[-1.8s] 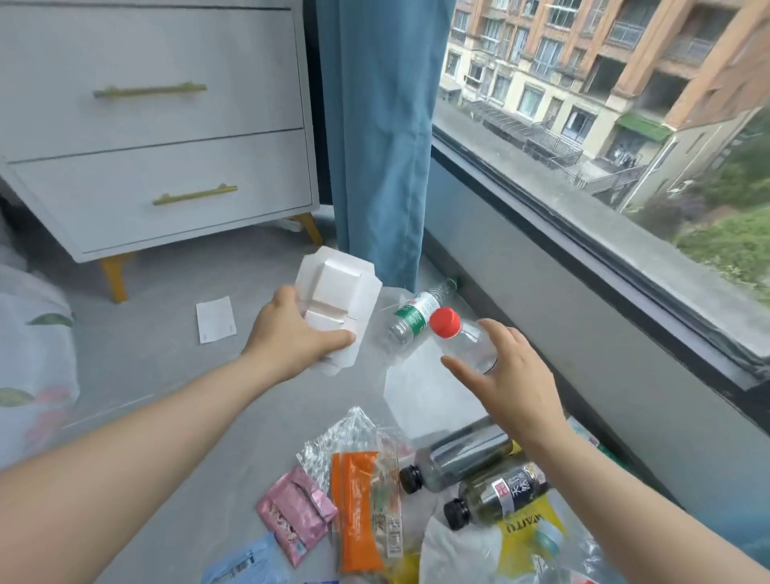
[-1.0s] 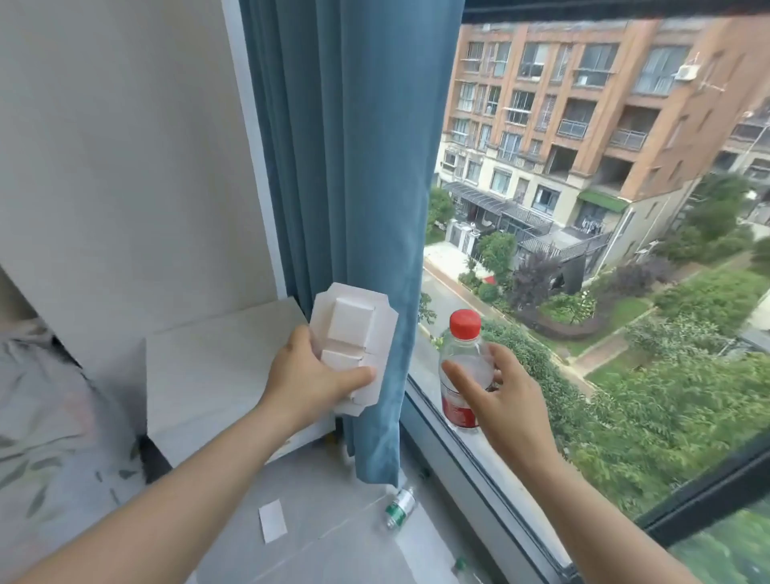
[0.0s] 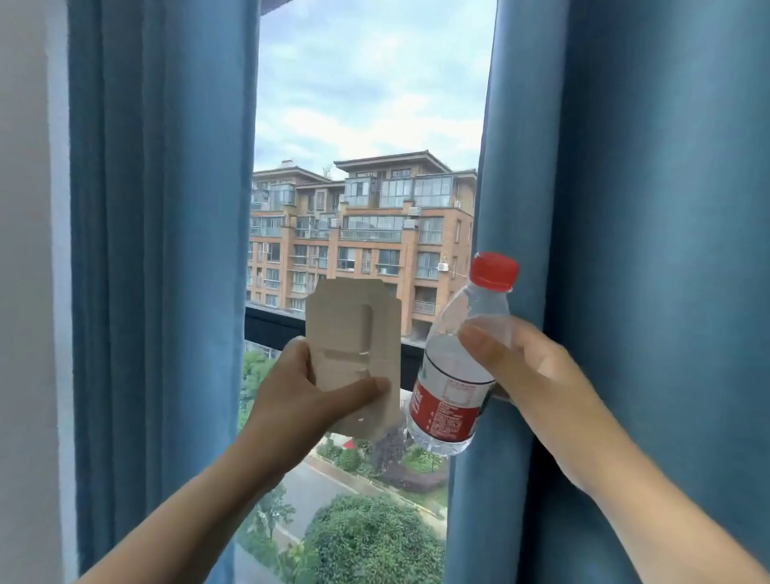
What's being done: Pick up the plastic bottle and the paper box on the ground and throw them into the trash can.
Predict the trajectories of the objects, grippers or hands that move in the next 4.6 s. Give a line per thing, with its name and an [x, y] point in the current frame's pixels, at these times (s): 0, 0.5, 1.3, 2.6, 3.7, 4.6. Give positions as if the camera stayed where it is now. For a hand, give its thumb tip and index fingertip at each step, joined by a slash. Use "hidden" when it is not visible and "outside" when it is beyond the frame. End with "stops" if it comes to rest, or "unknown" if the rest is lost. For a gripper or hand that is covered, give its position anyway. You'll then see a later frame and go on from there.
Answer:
white paper box: [354, 355] [517, 359] hidden hidden hidden hidden
clear plastic bottle with red cap: [461, 359] [704, 418] hidden hidden hidden hidden
left hand: [382, 388]/[344, 355] [538, 418]/[514, 353] unknown
right hand: [469, 333]/[455, 318] [678, 371]/[662, 360] unknown

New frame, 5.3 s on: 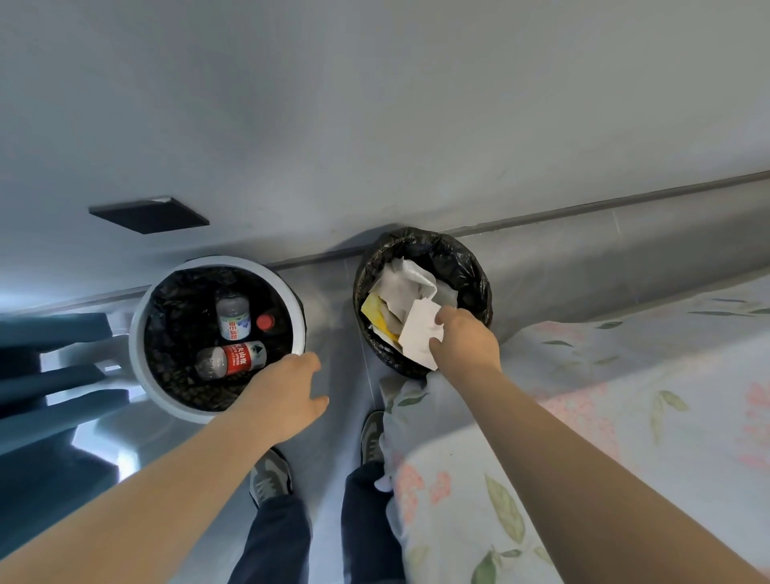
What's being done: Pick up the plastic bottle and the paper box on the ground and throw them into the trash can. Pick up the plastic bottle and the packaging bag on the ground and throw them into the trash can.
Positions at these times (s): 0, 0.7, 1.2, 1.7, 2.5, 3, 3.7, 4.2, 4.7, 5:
white paper box: [422, 334] [402, 368] hidden hidden hidden hidden hidden hidden hidden hidden
left hand: [330, 389]/[322, 355] [201, 494]/[212, 441] unknown
right hand: [440, 335]/[442, 319] [403, 457]/[391, 419] unknown

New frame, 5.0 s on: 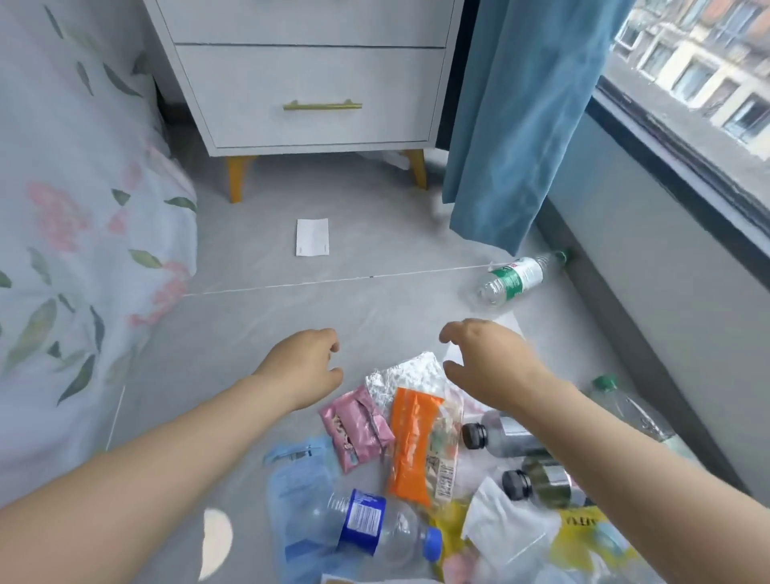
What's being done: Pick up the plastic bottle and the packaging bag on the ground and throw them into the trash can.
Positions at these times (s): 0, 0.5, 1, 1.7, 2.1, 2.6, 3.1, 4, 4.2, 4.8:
dark translucent bottle with black cap: [511, 435] [511, 435] [511, 435] [511, 435] [511, 435] [511, 435] [511, 435] [538, 420] stops
bunch of white card and plastic wrappers: [313, 237] [313, 237] [313, 237] [344, 307] [357, 364] [348, 387] [357, 438] [414, 436] [417, 441] [446, 444]
left hand: [339, 367]/[335, 347] [320, 338]/[314, 319] [325, 285]/[314, 257] [351, 330]/[336, 331] [359, 380]/[343, 343] [369, 390]/[355, 383] [369, 446]/[364, 408] [434, 439]/[429, 413] [433, 443]/[429, 398] [468, 443]/[463, 406]
right hand: [447, 357]/[440, 334] [428, 353]/[425, 334] [393, 323]/[391, 303] [408, 328]/[407, 310] [437, 347]/[433, 326] [466, 363]/[460, 339] [486, 408]/[479, 376] [541, 440]/[552, 403] stops

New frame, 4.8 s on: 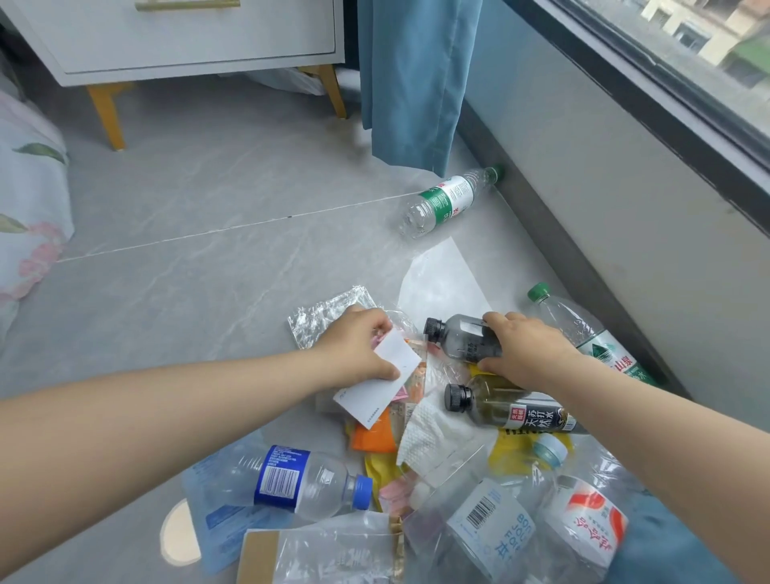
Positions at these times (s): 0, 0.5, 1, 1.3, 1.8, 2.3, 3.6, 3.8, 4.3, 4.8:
dark translucent bottle with black cap: [474, 338] [492, 334] [488, 343] [486, 343] [485, 343] [491, 304] hidden hidden hidden hidden
bunch of white card and plastic wrappers: [378, 377] [375, 390] [359, 395] [352, 377] [375, 381] [350, 360] hidden hidden hidden hidden
left hand: [397, 371]/[391, 335] [394, 388]/[385, 350] [372, 383]/[360, 366] [369, 374]/[356, 351] [394, 373]/[384, 328] [356, 344]/[349, 326] unknown
right hand: [473, 357]/[484, 320] [491, 353]/[508, 323] [492, 362]/[504, 329] [489, 362]/[501, 328] [488, 362]/[500, 327] [486, 329]/[518, 303] unknown

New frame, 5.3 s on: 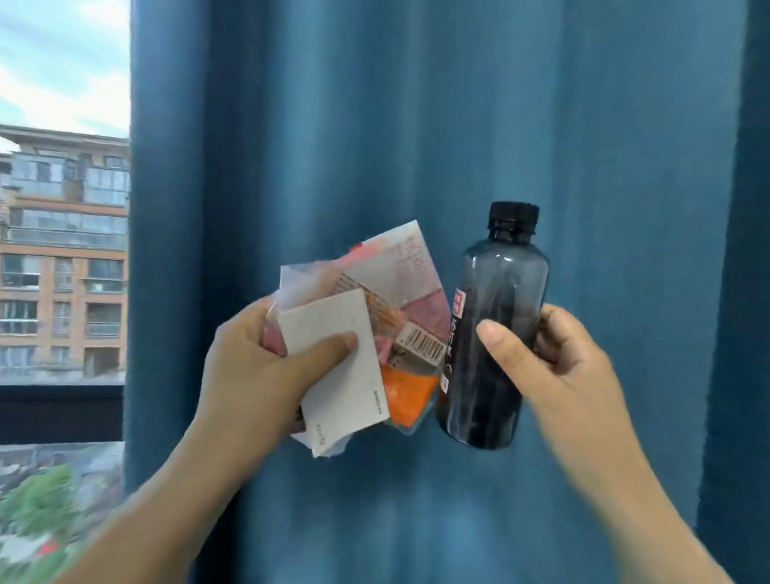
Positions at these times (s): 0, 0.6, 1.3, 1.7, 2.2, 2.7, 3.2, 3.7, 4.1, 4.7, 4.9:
dark translucent bottle with black cap: [493, 330] outside outside outside outside outside outside stops
bunch of white card and plastic wrappers: [353, 347] outside outside outside outside outside outside outside outside hidden hidden
left hand: [361, 346]/[333, 316] [766, 423]/[746, 395] outside outside outside outside outside outside outside outside outside
right hand: [495, 338]/[486, 318] outside outside outside outside outside outside outside outside unknown

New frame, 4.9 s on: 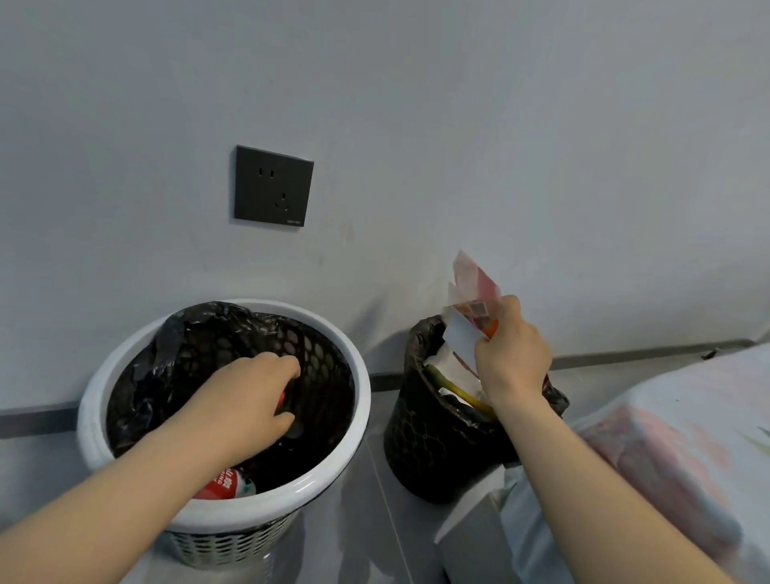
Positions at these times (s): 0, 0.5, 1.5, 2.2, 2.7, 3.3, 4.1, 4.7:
bunch of white card and plastic wrappers: [472, 313] [447, 353] [443, 356] [440, 343] [554, 51] hidden hidden hidden
left hand: [305, 401]/[311, 362] [291, 408]/[296, 379] [297, 410]/[301, 381] [286, 402]/[289, 373] [161, 204]/[173, 181] unknown
right hand: [502, 339]/[502, 313] [454, 371]/[468, 361] [443, 338]/[444, 368] [426, 348]/[436, 328] [293, 173]/[286, 160] unknown

